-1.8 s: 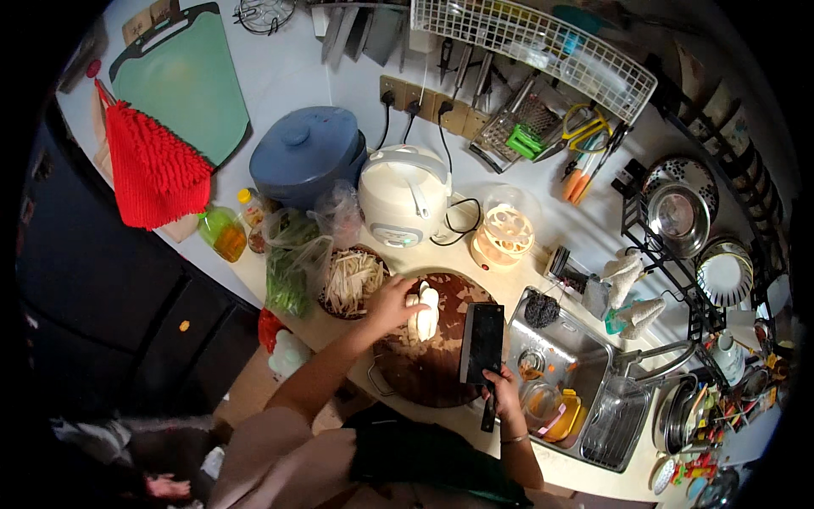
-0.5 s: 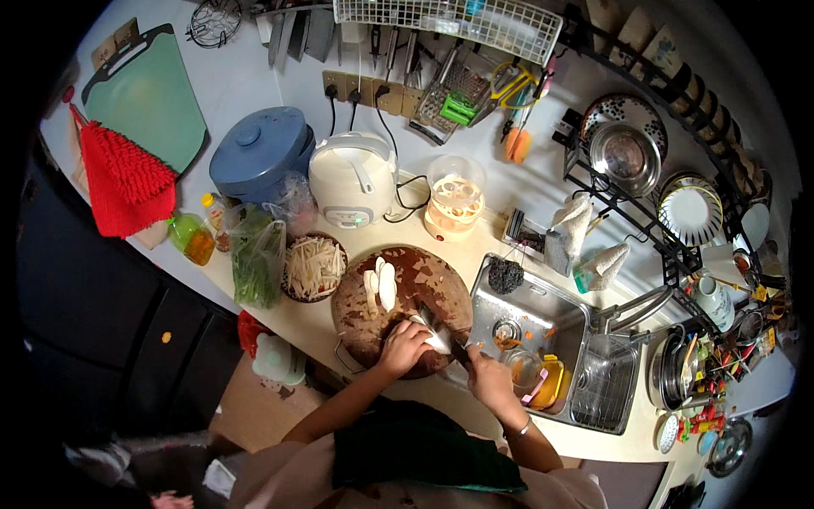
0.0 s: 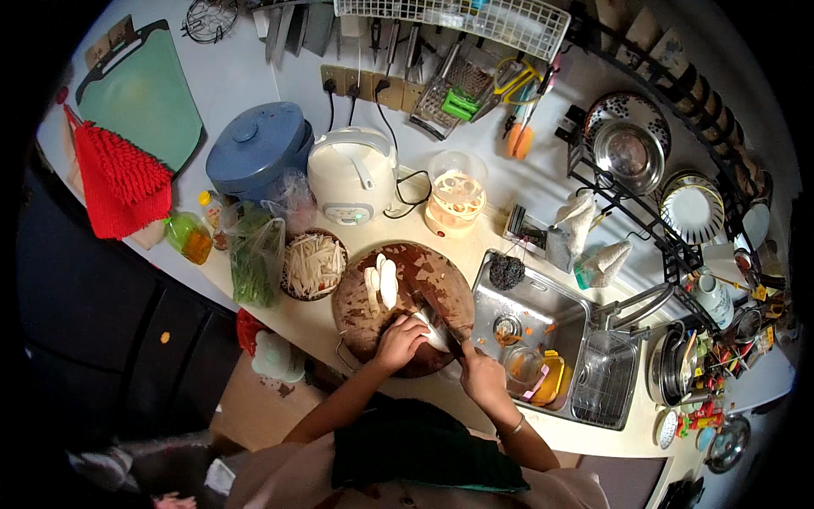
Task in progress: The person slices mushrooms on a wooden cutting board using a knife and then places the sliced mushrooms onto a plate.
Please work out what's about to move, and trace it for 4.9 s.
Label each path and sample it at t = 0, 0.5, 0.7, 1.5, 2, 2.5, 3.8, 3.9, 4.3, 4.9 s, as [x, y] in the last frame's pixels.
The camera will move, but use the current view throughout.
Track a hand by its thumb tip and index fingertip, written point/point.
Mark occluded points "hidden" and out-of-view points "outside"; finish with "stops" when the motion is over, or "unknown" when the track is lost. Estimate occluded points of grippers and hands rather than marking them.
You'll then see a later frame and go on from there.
black cleaver: [440, 330] [437, 327] [435, 322] [426, 322] [426, 346] [485, 345] [480, 312] [490, 321] [476, 335] [452, 329]
long white mushroom slice: [431, 333] [426, 330] [426, 331] [424, 323] [422, 317] [430, 325] hidden hidden hidden hidden
long white mushroom slice: [389, 284] [389, 284] [389, 284] [389, 284] [389, 284] [389, 284] [392, 285] [393, 285] [402, 278] [429, 334]
left hand: [426, 337]/[427, 332] [422, 334]/[422, 331] [422, 333]/[421, 330] [417, 329]/[416, 329] [408, 321]/[396, 295] [427, 324]/[419, 297] [387, 269]/[374, 261] [398, 278]/[382, 267] [405, 282]/[393, 282] [423, 340]/[429, 321]
right hand: [465, 366]/[467, 352] [461, 360]/[462, 350] [455, 353]/[460, 339] [447, 356]/[450, 340] [454, 372]/[447, 357] [492, 374]/[494, 371] [482, 343]/[485, 338] [491, 352]/[495, 347] [481, 363]/[483, 359] [474, 359]/[478, 351]

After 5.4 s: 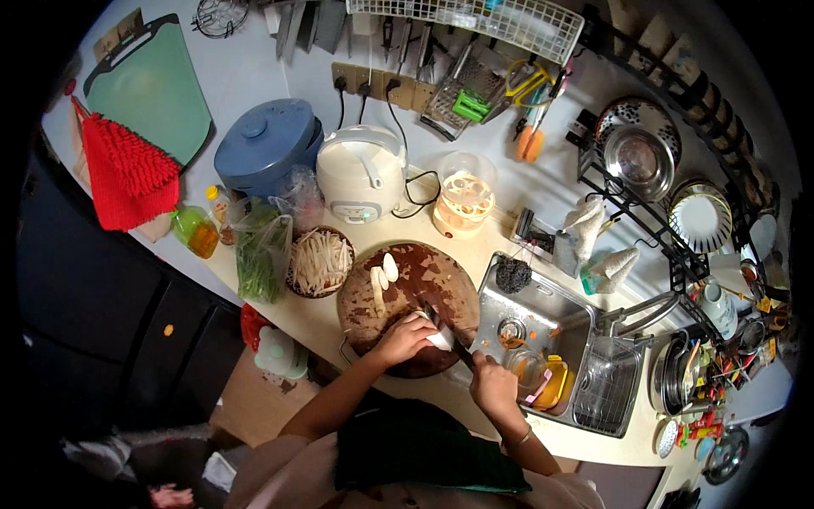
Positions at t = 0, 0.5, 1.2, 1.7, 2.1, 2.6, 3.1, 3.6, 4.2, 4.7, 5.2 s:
black cleaver: [448, 335] [443, 328] [435, 322] [426, 318] [428, 323] [429, 337] [452, 330] [449, 332] [425, 328] [439, 333] [449, 327]
long white mushroom slice: [435, 335] [434, 332] [430, 329] [425, 329] [422, 326] [440, 315] hidden hidden hidden hidden hidden
long beige mushroom slice: [378, 288] [378, 288] [378, 288] [378, 288] [378, 288] [371, 288] [408, 330] [413, 339] [419, 347] [418, 348] [417, 334]
left hand: [432, 344]/[436, 333] [428, 339]/[432, 332] [420, 331]/[424, 325] [421, 327]/[420, 323] [419, 327]/[418, 324] [382, 308]/[373, 296] [392, 335]/[402, 327] [422, 352]/[424, 342] [424, 349]/[421, 340] [422, 345]/[419, 341] [415, 324]/[426, 321]
right hand: [478, 373]/[478, 363] [470, 363]/[471, 347] [460, 357]/[462, 341] [453, 352]/[456, 337] [456, 356]/[457, 340] [450, 363]/[454, 348] [467, 359]/[471, 345] [467, 359]/[470, 346] [454, 368]/[454, 354] [459, 362]/[465, 352] [460, 354]/[460, 345]

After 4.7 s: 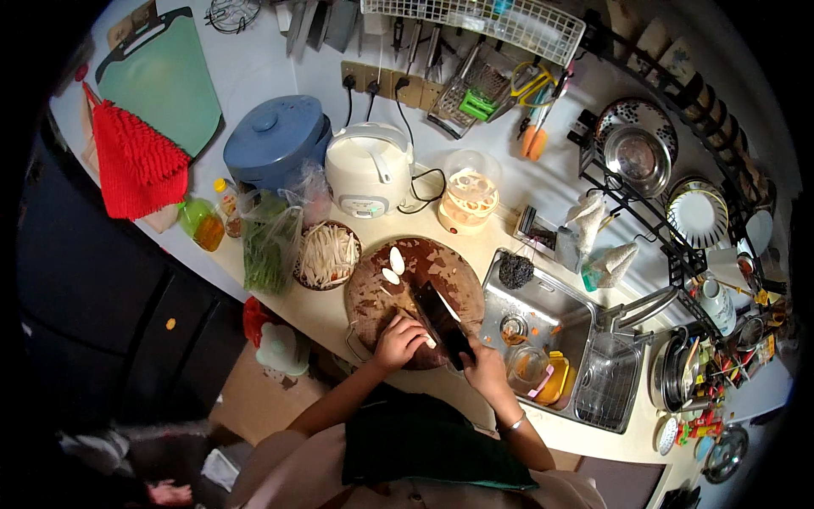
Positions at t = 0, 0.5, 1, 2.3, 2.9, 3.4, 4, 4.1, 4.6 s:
black cleaver: [444, 326] [454, 320] [452, 328] [446, 328] [440, 325] [440, 336] [433, 332] [427, 324] [436, 325]
left hand: [427, 338]/[424, 334] [420, 317]/[431, 315] [431, 331]/[435, 328] [423, 334]/[423, 329] [418, 341]/[418, 333] [425, 344]/[426, 339] [421, 341]/[423, 339] [422, 341]/[423, 340] [409, 329]/[406, 321]
right hand: [463, 354]/[469, 344] [464, 346]/[464, 338] [469, 354]/[473, 341] [468, 356]/[472, 348] [462, 355]/[467, 345] [463, 366]/[467, 356] [456, 363]/[459, 352] [447, 356]/[453, 349] [453, 353]/[458, 343]

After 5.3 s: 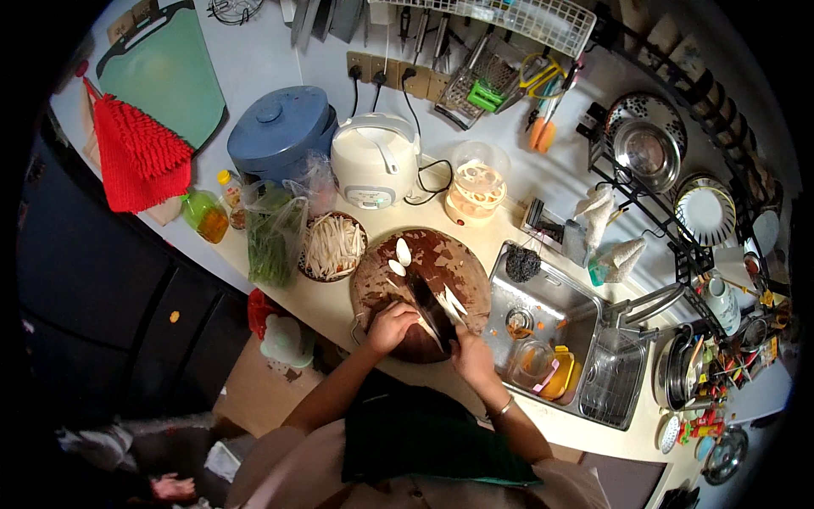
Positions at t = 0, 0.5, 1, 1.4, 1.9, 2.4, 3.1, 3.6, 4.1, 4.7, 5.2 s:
black cleaver: [432, 313] [424, 313] [430, 331] [439, 321] [440, 312] [433, 321] [453, 306] [445, 326] [445, 312] [432, 307] [428, 309]
small mushroom slice: [397, 267] [397, 267] [398, 269] [387, 262] [424, 329] [427, 331] [422, 323] hidden hidden hidden hidden
oval mushroom slice: [403, 252] [403, 252] [403, 252] [403, 252] [403, 252] [403, 252] [403, 252] [403, 253] [425, 319] stops
left hand: [413, 321]/[417, 318] [414, 319]/[416, 317] [389, 273]/[392, 262] [383, 267]/[386, 262] [424, 324]/[421, 320] [421, 331]/[421, 330] [412, 303]/[411, 301] [396, 253]/[397, 253] [424, 323]/[423, 315] [422, 326]/[422, 320] [416, 320]/[418, 318]

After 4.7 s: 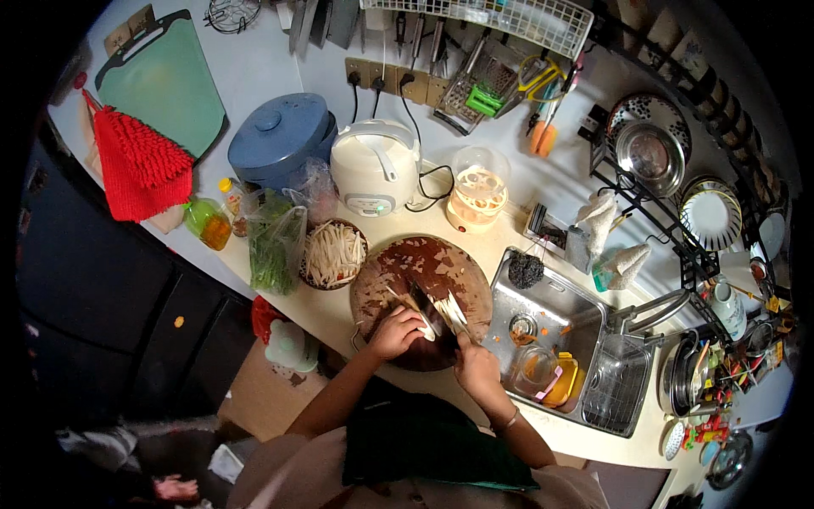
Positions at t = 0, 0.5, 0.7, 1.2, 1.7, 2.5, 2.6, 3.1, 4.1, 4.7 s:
black cleaver: [432, 314] [428, 317] [426, 314] [425, 316] [438, 353] [431, 314] [415, 296] [386, 272] [465, 315] [456, 284]
bunch of mushroom strips: [450, 312] [450, 312] [450, 312] [450, 312] [450, 312] [407, 294] [382, 275] [330, 242] hidden hidden
left hand: [423, 333]/[423, 328] [417, 327]/[419, 326] [418, 328]/[419, 326] [413, 323]/[413, 320] [429, 324]/[419, 297] [436, 307]/[423, 285] [411, 289]/[401, 267] [349, 248]/[347, 231] [365, 256]/[365, 251] [350, 240]/[350, 235]
right hand: [460, 358]/[461, 343] [455, 358]/[455, 340] [450, 350]/[453, 334] [449, 344]/[450, 334] [468, 370]/[462, 360] [434, 345]/[435, 339] [417, 329]/[417, 323] [403, 299]/[403, 292] [472, 347]/[473, 339] [483, 326]/[481, 311]

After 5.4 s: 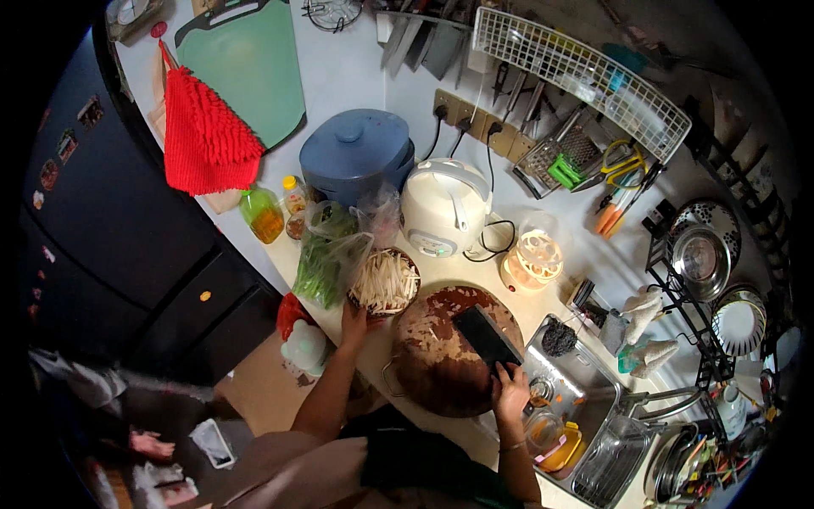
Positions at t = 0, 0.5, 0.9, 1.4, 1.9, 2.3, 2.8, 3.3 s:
black cleaver: [487, 340] [489, 341] [490, 341] [506, 365] stops
patterned plate of mushroom strips: [384, 281] [384, 283] [392, 295] [449, 356] [580, 456] outside outside outside
left hand: [364, 304]/[357, 294] [361, 302]/[359, 292] [365, 318]/[366, 308] [413, 367]/[414, 348] [533, 443]/[540, 425] [592, 501]/[599, 489] outside/[608, 497] [475, 386]/[475, 378]
right hand: [496, 378]/[499, 364] [496, 377]/[499, 364] [496, 373]/[500, 364] [484, 374]/[478, 365] [557, 474]/[564, 461] outside outside [573, 469]/[569, 467]

